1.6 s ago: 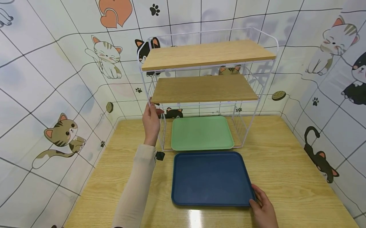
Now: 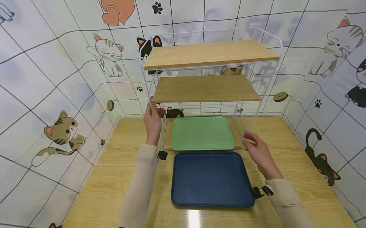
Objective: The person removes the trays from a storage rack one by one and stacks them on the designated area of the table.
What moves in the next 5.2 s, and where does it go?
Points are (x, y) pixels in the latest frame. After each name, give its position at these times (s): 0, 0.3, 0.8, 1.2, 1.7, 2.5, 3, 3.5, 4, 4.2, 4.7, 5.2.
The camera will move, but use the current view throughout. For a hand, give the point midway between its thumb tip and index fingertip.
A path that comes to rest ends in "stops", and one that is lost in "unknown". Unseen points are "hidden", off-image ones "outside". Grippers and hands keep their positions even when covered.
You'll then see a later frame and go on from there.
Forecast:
light green tray: (203, 133) (203, 133) (203, 133) (203, 133) (202, 133) (201, 133) (200, 132) (202, 129) (203, 126) (204, 125) (207, 126) (208, 128)
right hand: (247, 135) (243, 131) (238, 134) (236, 139) (236, 140) (235, 139) (234, 137) (237, 136) (240, 133) (242, 133) (247, 133) (251, 136)

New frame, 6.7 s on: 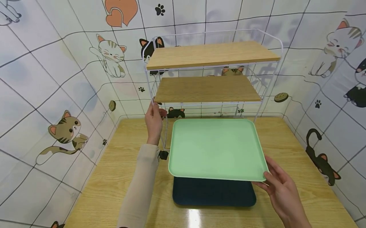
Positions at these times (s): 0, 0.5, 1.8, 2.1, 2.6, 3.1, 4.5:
light green tray: (216, 148) (216, 157) (216, 171) (217, 173) (216, 174) (215, 175) hidden
right hand: (267, 163) (263, 171) (260, 184) stops

